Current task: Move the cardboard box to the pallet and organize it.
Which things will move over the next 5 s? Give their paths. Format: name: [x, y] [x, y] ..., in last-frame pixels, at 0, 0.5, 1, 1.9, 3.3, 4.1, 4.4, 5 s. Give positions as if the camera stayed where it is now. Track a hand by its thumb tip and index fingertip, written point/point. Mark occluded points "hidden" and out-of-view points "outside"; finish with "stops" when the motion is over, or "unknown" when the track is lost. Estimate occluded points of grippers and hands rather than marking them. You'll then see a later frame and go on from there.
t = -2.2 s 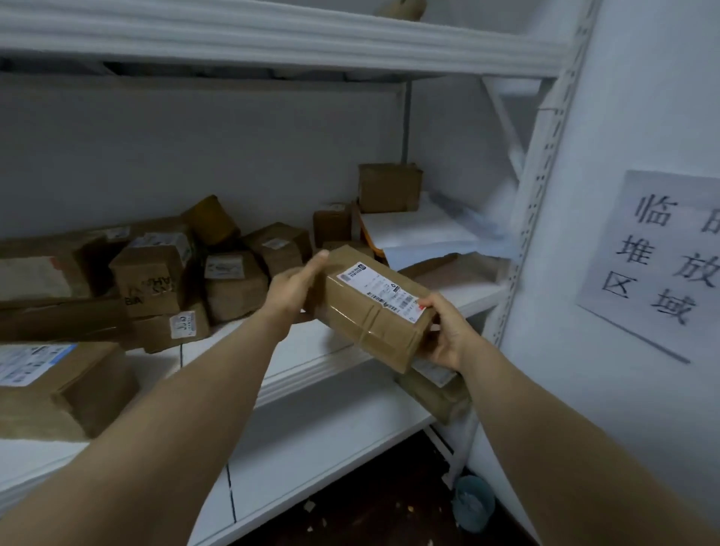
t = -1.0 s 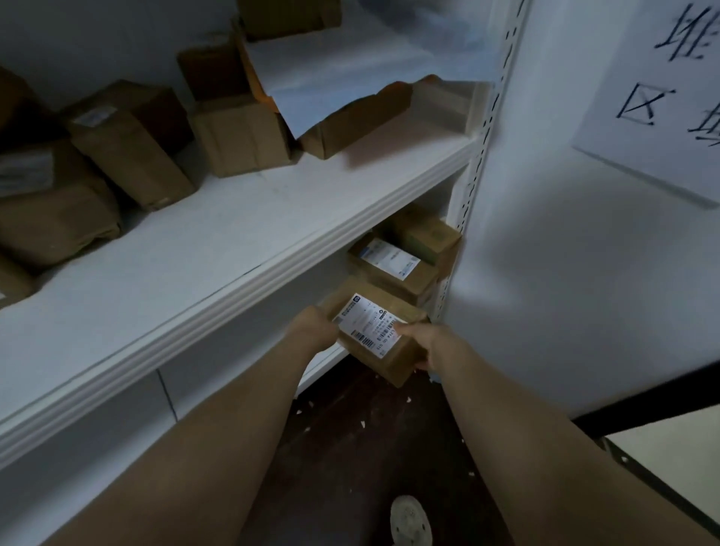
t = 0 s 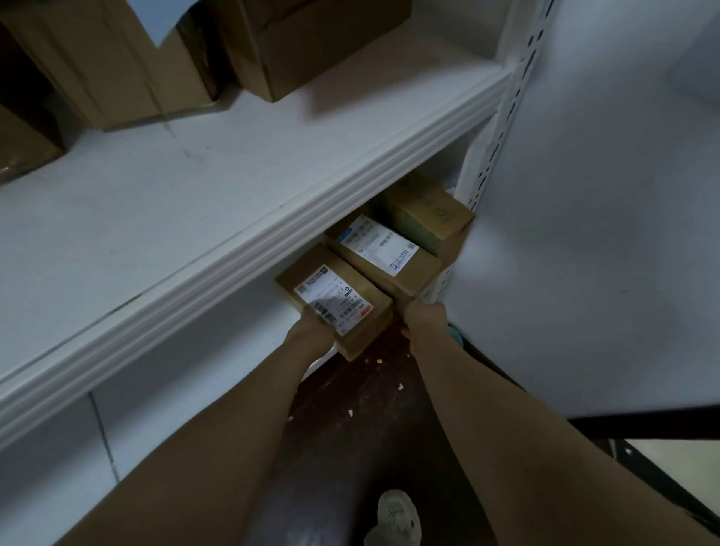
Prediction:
cardboard box with red-marked white label: [334, 301] [332, 283] [330, 274] stops
cardboard box with pale blue-white label: [385, 253] [381, 248] [376, 239] stops
left hand: [327, 321]/[319, 307] [330, 308]/[330, 303] [341, 314]/[331, 308] outside unknown

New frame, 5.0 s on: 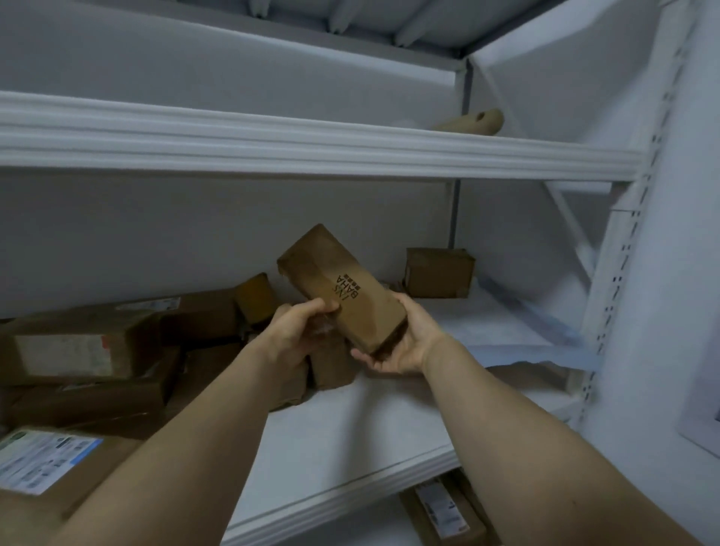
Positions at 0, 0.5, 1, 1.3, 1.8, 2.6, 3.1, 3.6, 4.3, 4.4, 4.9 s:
cardboard box printed BAHA: [342, 288] [427, 283] [438, 289] [435, 297] [433, 295] [447, 285] stops
taped cardboard box with blue-marked label: [56, 478] [56, 478] [56, 478] [56, 478] [56, 478] [56, 478] [56, 478] [72, 497] [182, 371] [213, 359] [306, 354]
left hand: [339, 309]/[337, 308] [411, 264]/[399, 275] [433, 278]/[431, 278] [429, 289]/[431, 286] [420, 292]/[424, 287] [230, 347]/[238, 346] [159, 398]/[152, 389] [57, 447]/[14, 465] [138, 331]/[152, 360] [194, 329]/[202, 361] [325, 336]/[270, 336]
right hand: [380, 292]/[360, 318] [465, 277]/[463, 281] [484, 285]/[482, 282] [480, 286]/[477, 286] [478, 276]/[493, 278] [280, 338]/[275, 347] [207, 384]/[198, 380] [28, 513]/[81, 445] [211, 392]/[195, 374] [254, 379]/[234, 365] [310, 401]/[343, 315]

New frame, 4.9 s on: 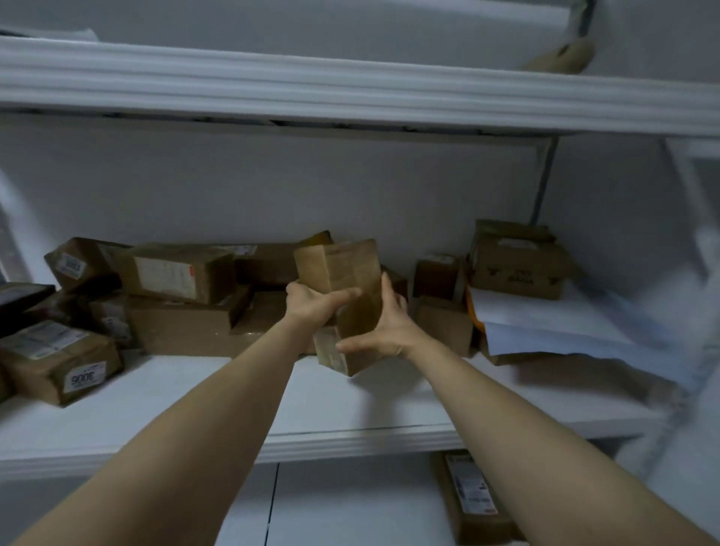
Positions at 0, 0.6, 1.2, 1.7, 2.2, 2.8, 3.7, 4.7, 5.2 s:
taped cardboard box with blue-marked label: [343, 304] [370, 283] [378, 298] [382, 288] [392, 291] [387, 295] [409, 283] [371, 313] [376, 391]
left hand: [360, 289]/[315, 284] [383, 321]/[332, 276] [358, 283]/[357, 278] [371, 287]/[364, 304] [379, 313]/[379, 287] [378, 332]/[351, 286] [386, 301]/[352, 268] [341, 295]/[310, 277] [345, 331]/[343, 350]
right hand: [338, 344]/[385, 273] [365, 333]/[416, 275] [393, 285]/[385, 304] [410, 286]/[400, 295] [388, 315]/[399, 302] [402, 284]/[415, 270] [456, 295]/[449, 273] [434, 301]/[423, 309] [440, 383]/[421, 403]

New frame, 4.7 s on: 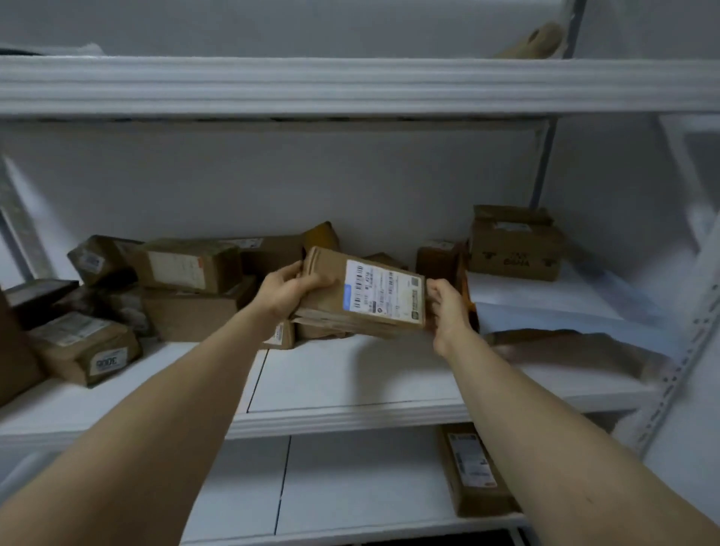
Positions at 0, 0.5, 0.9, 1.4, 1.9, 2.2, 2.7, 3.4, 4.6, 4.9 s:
taped cardboard box with blue-marked label: [362, 294] [391, 354] [443, 479] [446, 524] [425, 488] [425, 475] [431, 466] [435, 477] stops
left hand: [333, 278]/[306, 263] [337, 310]/[338, 328] [388, 410]/[386, 433] [417, 513]/[407, 507] [425, 501]/[419, 500] [424, 504]/[417, 490] [428, 495]/[428, 481] [385, 451]/[385, 452] [379, 283]/[386, 284] [372, 275]/[377, 271]
right hand: [424, 282]/[413, 289] [426, 355]/[410, 376] [488, 500]/[467, 523] [453, 539]/outside [436, 491]/[443, 510] [436, 495]/[437, 505] [433, 498]/[431, 494] [413, 446]/[409, 445] [422, 296]/[421, 281] [418, 285]/[430, 266]

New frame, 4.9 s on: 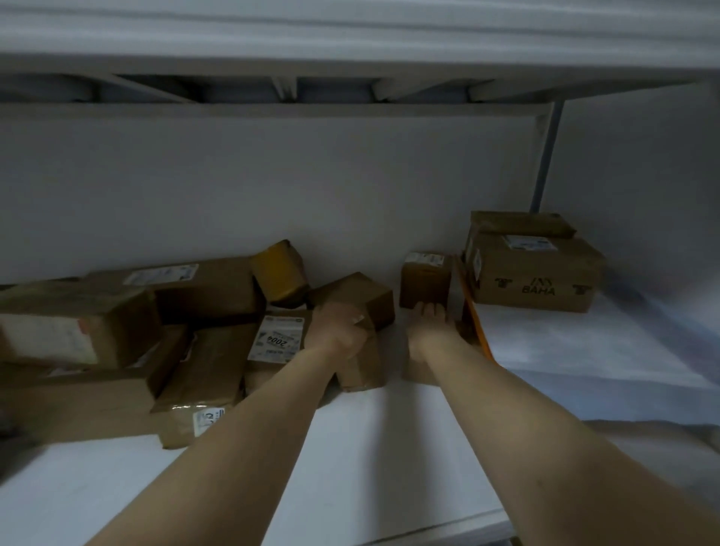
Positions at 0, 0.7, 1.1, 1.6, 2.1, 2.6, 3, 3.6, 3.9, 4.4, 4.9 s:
small cardboard box with end labels: [430, 355] [423, 367] [403, 375] [355, 395] [325, 382] [312, 376] [310, 374] [316, 391] [348, 384] [451, 348] [512, 323]
left hand: [354, 326]/[358, 316] [339, 334]/[345, 315] [322, 343]/[328, 337] [326, 436]/[330, 371] [308, 430]/[311, 331] [265, 370]/[251, 370] [268, 459]/[257, 374] [274, 476]/[287, 398] [307, 475]/[316, 406] [455, 428]/[439, 395] [508, 313]/[484, 323]
right hand: [415, 329]/[426, 299] [415, 363]/[420, 327] [380, 367]/[412, 329] [382, 421]/[358, 370] [306, 401]/[328, 381] [316, 452]/[367, 346] [314, 447]/[352, 346] [272, 412]/[338, 339] [354, 366]/[385, 350] [454, 366]/[451, 367] [539, 312]/[524, 327]

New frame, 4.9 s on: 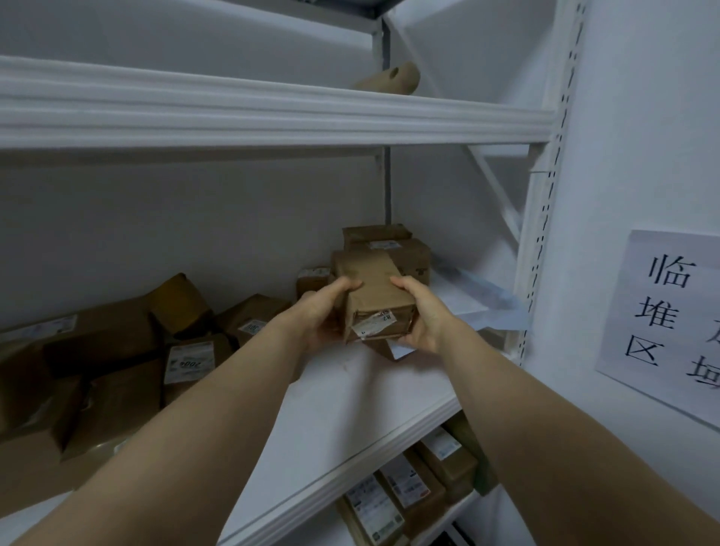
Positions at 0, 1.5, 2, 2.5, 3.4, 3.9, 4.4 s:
small cardboard box with end labels: [374, 295] [367, 225] stops
small taped cardboard box: [254, 332] [254, 332] [254, 332] [249, 346] [252, 355] [234, 359] [241, 352]
left hand: [365, 284]/[356, 299] [328, 236]/[330, 250] unknown
right hand: [384, 281]/[381, 295] [398, 206]/[409, 216] [313, 282]/[309, 292] [229, 349]/[262, 322] [322, 369]/[299, 326] [280, 319]/[290, 345] [306, 314]/[290, 342]

